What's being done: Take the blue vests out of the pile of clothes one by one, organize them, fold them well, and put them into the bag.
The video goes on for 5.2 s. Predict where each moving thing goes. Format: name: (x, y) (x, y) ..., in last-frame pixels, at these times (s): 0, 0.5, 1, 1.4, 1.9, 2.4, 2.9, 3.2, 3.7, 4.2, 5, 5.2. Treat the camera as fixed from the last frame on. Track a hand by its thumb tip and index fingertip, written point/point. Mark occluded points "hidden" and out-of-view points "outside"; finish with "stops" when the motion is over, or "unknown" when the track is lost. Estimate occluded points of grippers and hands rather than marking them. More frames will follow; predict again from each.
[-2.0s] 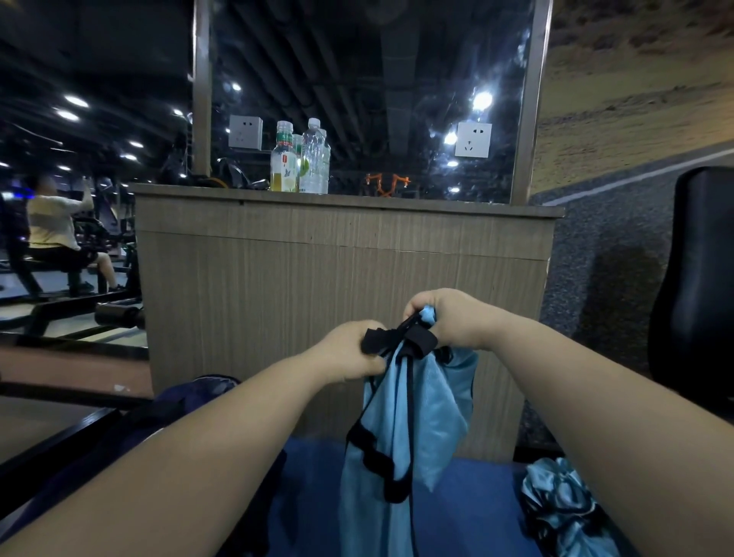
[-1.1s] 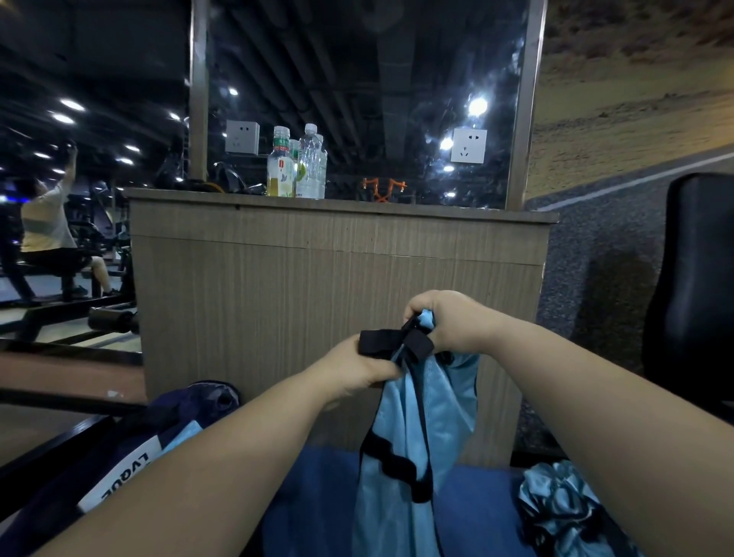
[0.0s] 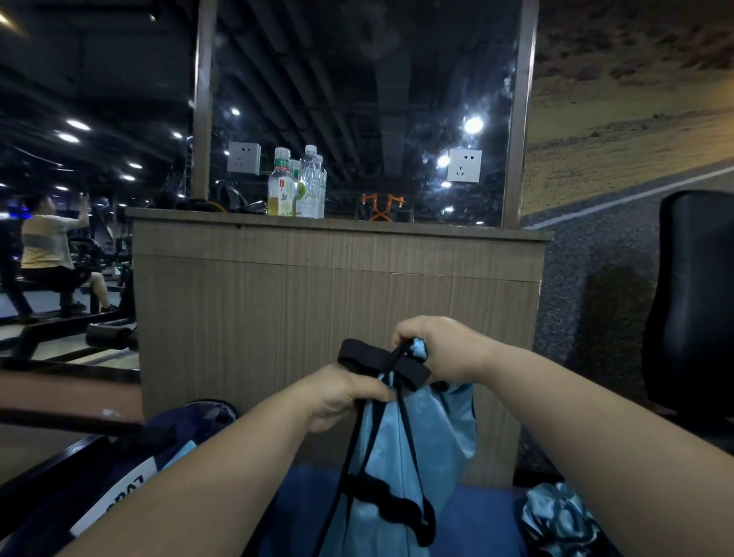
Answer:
light blue satin vest with black trim: (404, 454) (393, 454) (391, 450) (396, 457) (408, 447) (397, 448) (401, 445) (401, 444) (399, 448) (403, 452) (410, 490) (395, 526)
left hand: (396, 402)/(400, 385) (373, 402)/(379, 391) (344, 418)/(364, 403) (357, 440)/(373, 389) (384, 401)/(394, 398) (382, 404)/(378, 409) (379, 418)/(357, 415) (380, 445)/(370, 436) (364, 461)/(368, 442) (351, 470)/(346, 470) (301, 438)/(305, 438) (289, 443)/(290, 447)
right hand: (402, 385)/(394, 357) (394, 396)/(392, 365) (408, 390)/(415, 355) (427, 361)/(429, 344) (406, 357)/(426, 340) (406, 359)/(424, 345) (432, 346)/(435, 341) (440, 338)/(437, 337) (452, 340)/(448, 341) (469, 342)/(466, 341) (466, 440)/(493, 425) (455, 483)/(471, 470)

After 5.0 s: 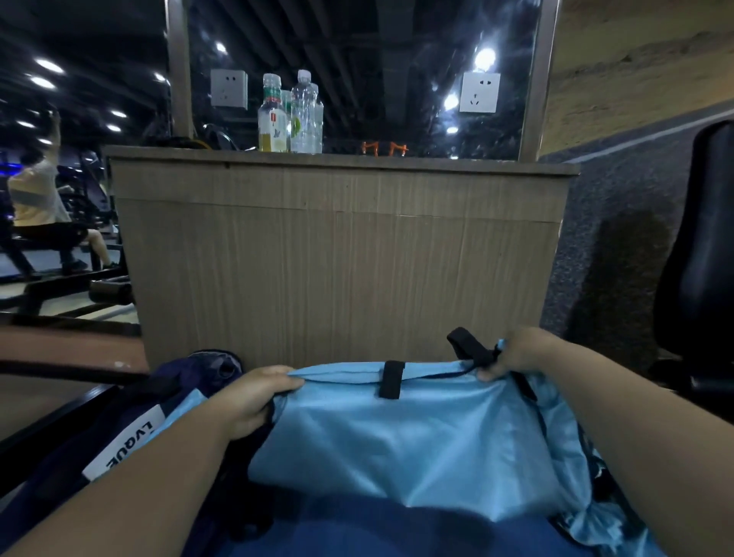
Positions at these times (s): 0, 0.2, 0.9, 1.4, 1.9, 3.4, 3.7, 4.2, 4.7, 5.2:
light blue satin vest with black trim: (419, 434) (403, 467) (391, 493) (373, 492) (395, 497) (397, 500) (392, 504) (384, 505) (392, 505) (394, 510)
left hand: (305, 386)/(310, 386) (294, 391)/(295, 395) (349, 424)/(355, 415) (456, 493)/(444, 459) (485, 530)/(451, 459) (387, 468)/(401, 451) (409, 499)/(414, 486) (427, 503)/(409, 455) (418, 485)/(405, 454) (428, 515)/(415, 466)
right hand: (477, 386)/(504, 371) (464, 427)/(480, 415) (464, 442)/(490, 433) (477, 473)/(489, 474) (549, 426)/(544, 426) (459, 468)/(439, 451) (462, 450)/(452, 454) (456, 430)/(469, 436) (473, 456)/(464, 471) (459, 494)/(453, 461)

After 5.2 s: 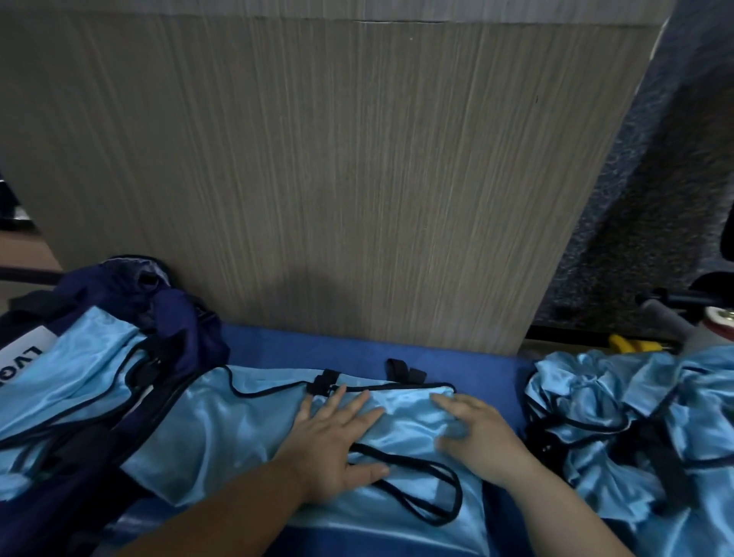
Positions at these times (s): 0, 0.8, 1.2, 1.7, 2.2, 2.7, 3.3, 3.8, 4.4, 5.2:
light blue satin vest with black trim: (350, 454) (343, 456) (380, 427) (448, 437) (373, 445) (363, 434) (362, 434) (358, 420) (364, 404) (359, 413)
left hand: (388, 468)/(382, 402) (390, 465)/(379, 399) (403, 425)/(399, 384) (401, 411)/(402, 397) (351, 372)/(356, 388) (315, 393)/(315, 342) (253, 460)/(308, 451) (299, 457)/(306, 448) (295, 394)/(306, 397) (266, 444)/(311, 417)
right hand: (435, 437)/(433, 395) (418, 463)/(423, 438) (452, 390)/(454, 375) unknown

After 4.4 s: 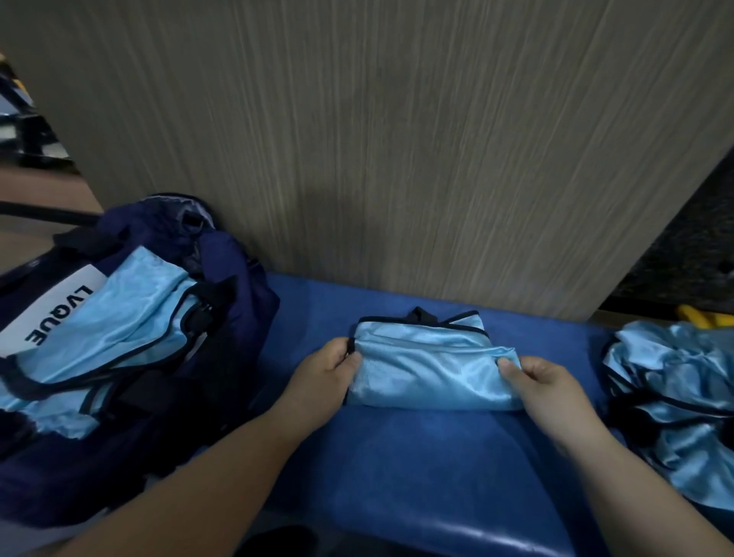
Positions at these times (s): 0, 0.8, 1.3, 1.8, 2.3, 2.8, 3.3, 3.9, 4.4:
light blue satin vest with black trim: (430, 365) (423, 374) (425, 370) (422, 374) (388, 354) (169, 267) (125, 275) (120, 291) (133, 293)
navy duffel bag: (120, 356) (120, 356) (120, 356) (120, 356) (120, 356) (120, 356) (120, 356) (110, 370) (109, 371)
left hand: (357, 351)/(368, 355) (326, 399)/(374, 376) (348, 361)/(344, 373) (373, 344)/(358, 348) (329, 315)/(319, 330) (83, 269)/(82, 276) (82, 300)/(124, 272) (168, 312)/(163, 283) (173, 324)/(169, 290)
right hand: (498, 360)/(499, 386) (495, 417)/(472, 371) (496, 354)/(518, 387) (481, 355)/(492, 386) (450, 361)/(429, 345) (254, 229)/(271, 216) (159, 277)/(150, 240) (208, 315)/(225, 295) (195, 358)/(236, 332)

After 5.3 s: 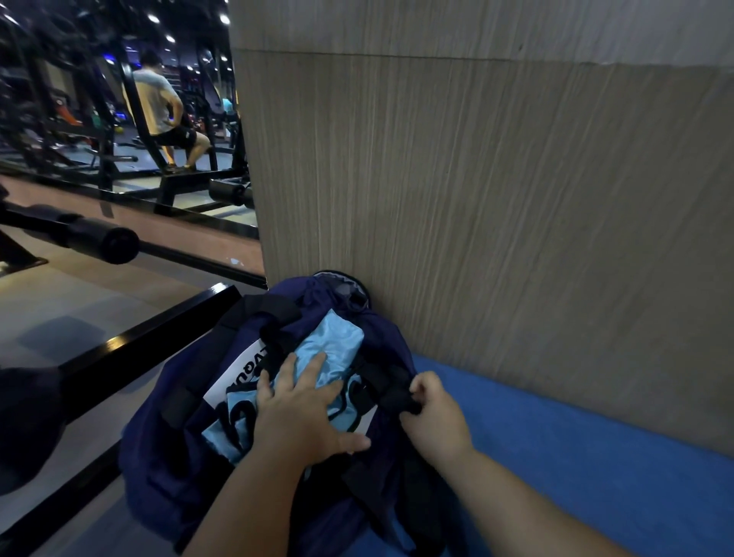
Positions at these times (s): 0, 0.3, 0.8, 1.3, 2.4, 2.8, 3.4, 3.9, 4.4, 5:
light blue satin vest with black trim: (315, 362) (311, 358) (311, 357) (309, 360) (316, 359) (316, 358) (341, 330) stops
navy duffel bag: (270, 425) (269, 425) (271, 424) (274, 422) (272, 418) (272, 420) (437, 419) stops
left hand: (371, 434)/(341, 373) (340, 404)/(336, 363) (310, 396)/(335, 358) (305, 402)/(343, 363) (350, 387)/(352, 386) (348, 383)/(331, 412) (512, 460)/(511, 425) outside outside outside
right hand: (406, 415)/(406, 398) (390, 425)/(348, 408) (388, 429)/(339, 400) (379, 435)/(331, 405) (396, 401)/(389, 399) (359, 400)/(371, 388) (557, 487)/(572, 503) outside outside outside

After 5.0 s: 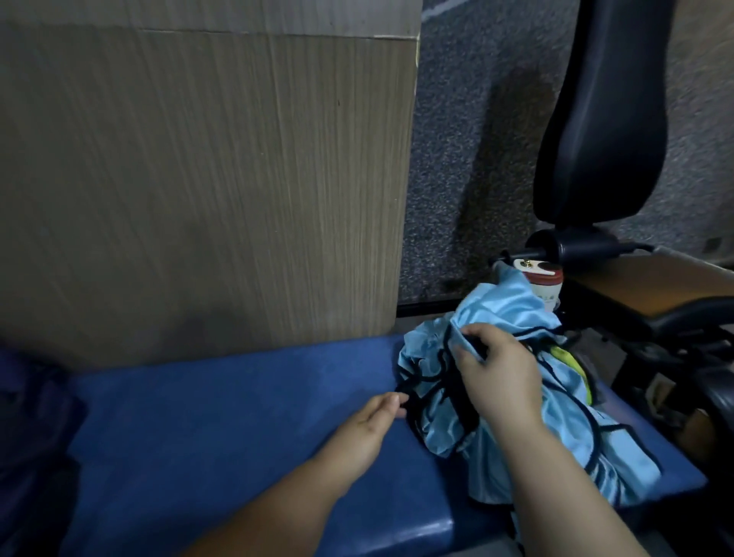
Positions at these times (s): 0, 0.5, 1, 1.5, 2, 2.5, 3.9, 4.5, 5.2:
light blue satin vest with black trim: (499, 373) (425, 377) (380, 380) (333, 414) (337, 432) (298, 432) (312, 445) (302, 445) (268, 436)
left hand: (392, 392)/(408, 395) (341, 363)/(356, 375) (226, 319)/(238, 317) (175, 342)/(149, 338) (280, 420)/(290, 404) (244, 391)/(249, 385) (209, 427)/(200, 413) (104, 392)/(128, 393) (247, 448)/(245, 402)
right hand: (460, 342)/(460, 328) (341, 420)/(330, 386) (359, 414)/(367, 402) (382, 410)/(414, 355) (366, 394)/(359, 370) (348, 442)/(346, 376) (326, 445)/(320, 411) (343, 390)/(329, 383) (225, 466)/(211, 427)

